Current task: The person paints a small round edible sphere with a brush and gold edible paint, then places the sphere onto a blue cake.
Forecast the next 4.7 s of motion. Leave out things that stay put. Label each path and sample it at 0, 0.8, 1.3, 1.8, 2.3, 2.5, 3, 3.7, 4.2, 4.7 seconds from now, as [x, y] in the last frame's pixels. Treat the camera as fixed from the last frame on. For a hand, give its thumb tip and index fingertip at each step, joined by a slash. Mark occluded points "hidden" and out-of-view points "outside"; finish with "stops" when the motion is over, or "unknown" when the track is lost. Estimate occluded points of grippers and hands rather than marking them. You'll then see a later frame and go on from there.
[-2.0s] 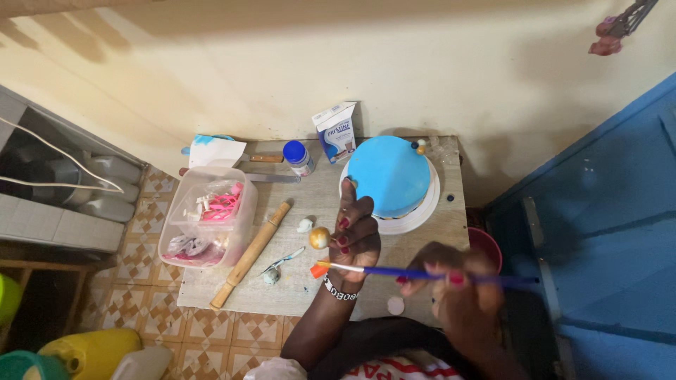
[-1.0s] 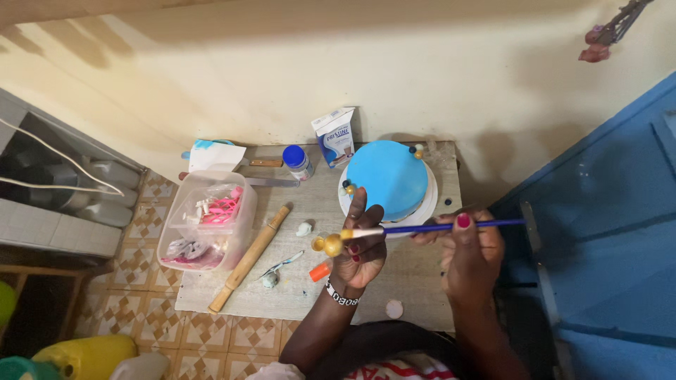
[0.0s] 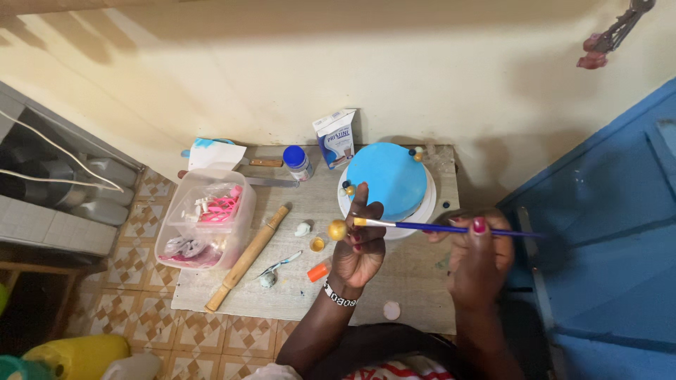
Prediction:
gold sphere on a toothpick: [337, 230] [369, 230] [375, 223] [380, 226] [370, 228] [342, 230] [274, 261] [256, 281] stops
blue-handled paintbrush: [448, 229] [456, 228] [487, 229] [468, 202] [437, 223] [401, 233] [290, 274] [245, 283] stops
left hand: [347, 238]/[363, 185] [368, 233]/[355, 187] [370, 231]/[336, 201] [373, 228]/[345, 197] [363, 242]/[348, 223] [337, 248]/[321, 229] [265, 274]/[247, 251] [243, 288]/[226, 260] [243, 292]/[226, 262] [240, 293]/[225, 261]
right hand: [474, 224]/[464, 223] [491, 217]/[478, 220] [518, 222]/[510, 227] [508, 227]/[488, 212] [439, 246]/[428, 235] [403, 250]/[393, 240] [291, 298]/[289, 278] [247, 309]/[230, 288] [253, 307]/[236, 285] [251, 304]/[236, 283]

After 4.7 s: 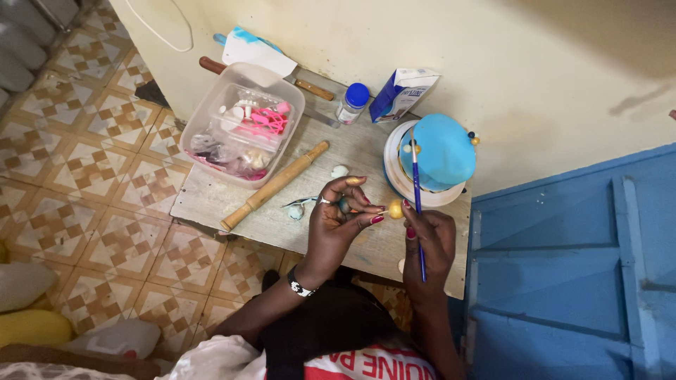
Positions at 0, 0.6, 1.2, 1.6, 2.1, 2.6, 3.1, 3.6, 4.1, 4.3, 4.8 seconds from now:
gold sphere on a toothpick: [397, 209] [307, 219] [287, 233] [328, 209] [350, 190] [366, 185] [370, 184] [375, 177] [376, 173] [378, 171] [383, 163]
blue-handled paintbrush: [418, 205] [409, 209] [378, 201] [376, 198] [407, 202] [415, 201] [422, 200] [419, 204] [427, 205] [420, 211] [420, 211]
left hand: [379, 216]/[362, 179] [301, 222]/[285, 197] [286, 235]/[279, 222] [319, 212]/[316, 205] [342, 196]/[340, 191] [358, 191]/[354, 185] [362, 190]/[354, 184] [366, 188]/[360, 181] [365, 184]/[360, 181] [366, 182]/[359, 178] [373, 175]/[363, 170]
right hand: [414, 229]/[406, 204] [414, 222]/[405, 202] [385, 201]/[376, 201] [379, 194]/[369, 195] [424, 204]/[408, 201] [433, 205]/[418, 203] [442, 210]/[425, 204] [435, 208]/[416, 209] [444, 215]/[424, 215] [436, 220]/[417, 220] [429, 226]/[414, 221]

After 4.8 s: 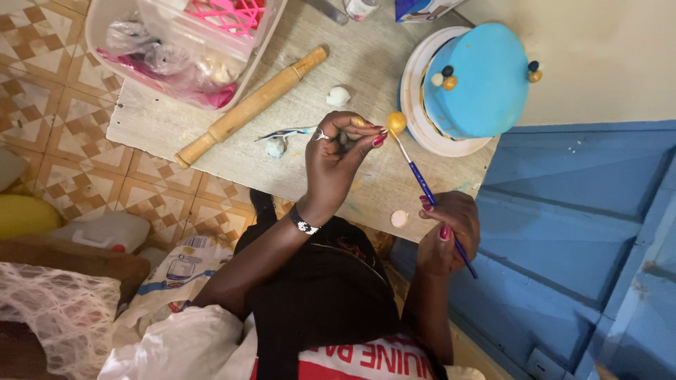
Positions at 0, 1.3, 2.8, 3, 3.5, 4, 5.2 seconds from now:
gold sphere on a toothpick: [396, 121] [405, 134] [395, 125] [393, 123] [392, 118] [387, 116] [405, 147]
blue-handled paintbrush: [433, 202] [470, 207] [428, 224] [408, 235] [413, 229] [412, 217] [433, 259]
left hand: [378, 138]/[365, 127] [378, 141]/[369, 125] [373, 134]/[359, 118] [369, 133]/[357, 117] [368, 130]/[356, 114] [366, 127]/[355, 113] [383, 158]/[363, 138]
right hand: [441, 230]/[420, 211] [499, 241]/[476, 222] [427, 257]/[412, 229] [414, 264]/[400, 235] [412, 257]/[401, 228] [410, 251]/[401, 222] [434, 290]/[419, 259]

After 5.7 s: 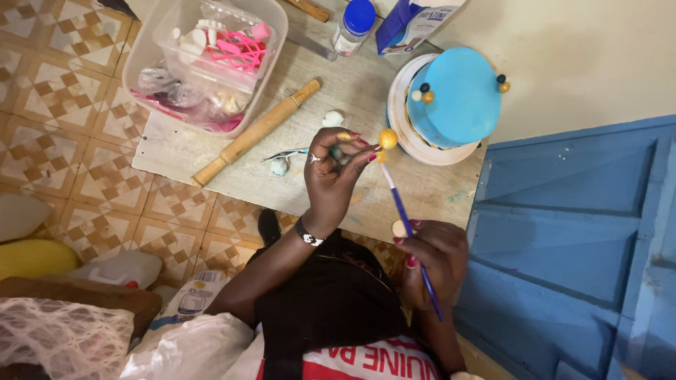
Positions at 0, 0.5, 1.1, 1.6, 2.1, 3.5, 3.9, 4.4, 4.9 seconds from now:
gold sphere on a toothpick: [388, 138] [385, 137] [382, 175] [348, 167] [334, 139] [372, 105] [376, 106] [380, 103] [383, 104]
blue-handled paintbrush: [411, 235] [422, 228] [483, 232] [431, 215] [429, 199] [423, 204] [417, 206] [428, 202] [427, 200]
left hand: [369, 151]/[351, 136] [368, 149]/[351, 136] [366, 167]/[353, 142] [367, 173]/[364, 145] [350, 152]/[358, 141] [360, 132]/[349, 127] [361, 133]/[352, 129] stops
right hand: [411, 257]/[396, 240] [419, 254]/[401, 235] [514, 256]/[492, 246] [468, 232]/[452, 227] [459, 216]/[444, 208] [433, 231]/[421, 212] [429, 238]/[415, 213] [435, 231]/[422, 211] [439, 230]/[421, 208]

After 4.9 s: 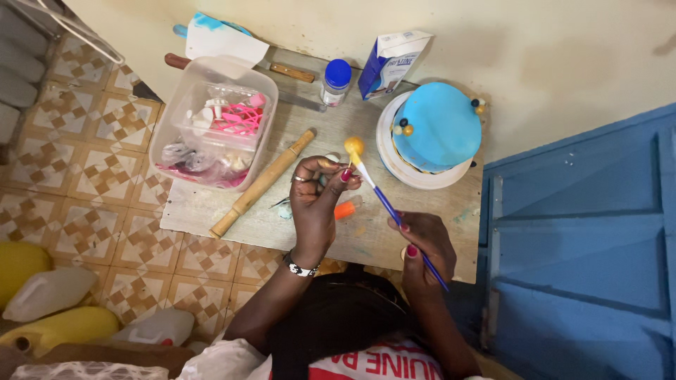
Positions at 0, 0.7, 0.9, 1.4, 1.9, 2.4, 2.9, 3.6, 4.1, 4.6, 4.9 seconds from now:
gold sphere on a toothpick: [354, 146] [349, 150] [348, 149] [346, 152] [344, 154] [342, 151] [362, 167] [365, 166] [352, 162] stops
blue-handled paintbrush: [399, 222] [413, 229] [410, 225] [399, 231] [409, 220] [418, 215] [434, 212] [425, 214] [422, 243] [413, 231] [408, 232]
left hand: [343, 170]/[333, 167] [334, 170]/[328, 166] [336, 169]/[331, 165] [334, 169]/[332, 163] [336, 169]/[334, 164] [336, 171]/[336, 164] [346, 180]/[347, 175] [348, 183]/[351, 175] [340, 183]/[341, 172] stops
right hand: [413, 247]/[396, 230] [426, 256]/[411, 240] [426, 252]/[414, 236] [418, 255]/[400, 241] [428, 245]/[412, 229] [442, 236]/[425, 223] [460, 230]/[441, 214] [446, 235]/[429, 219] [440, 262]/[427, 250] [428, 251]/[415, 237] [422, 254]/[409, 242]

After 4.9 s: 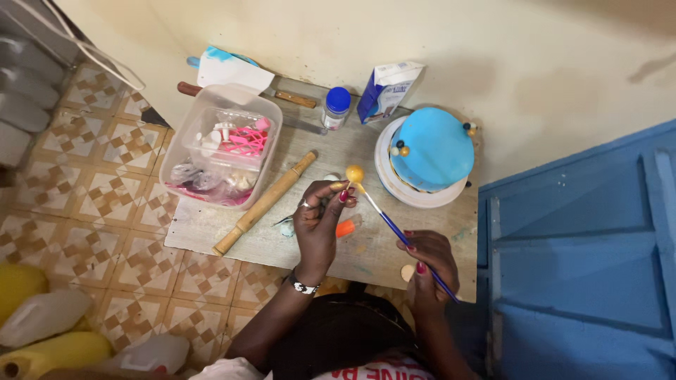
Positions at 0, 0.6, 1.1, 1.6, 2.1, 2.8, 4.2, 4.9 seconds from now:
gold sphere on a toothpick: [354, 173] [356, 176] [356, 183] [352, 180] [344, 174] [343, 170] [297, 179] [298, 182]
blue-handled paintbrush: [407, 242] [391, 275] [381, 318] [358, 319] [355, 315] [345, 291] [348, 191] [348, 196]
left hand: [342, 195]/[344, 185] [343, 199]/[346, 189] [341, 204]/[344, 195] [339, 203]/[340, 192] [333, 200]/[332, 188] [333, 196]/[332, 186] [299, 190]/[297, 184] [303, 198]/[300, 195]
right hand: [421, 262]/[408, 252] [422, 276]/[406, 263] [409, 306]/[399, 285] [390, 296]/[380, 278] [385, 297]/[377, 277] [377, 280]/[369, 266] [329, 222]/[342, 197] [323, 221]/[342, 196]

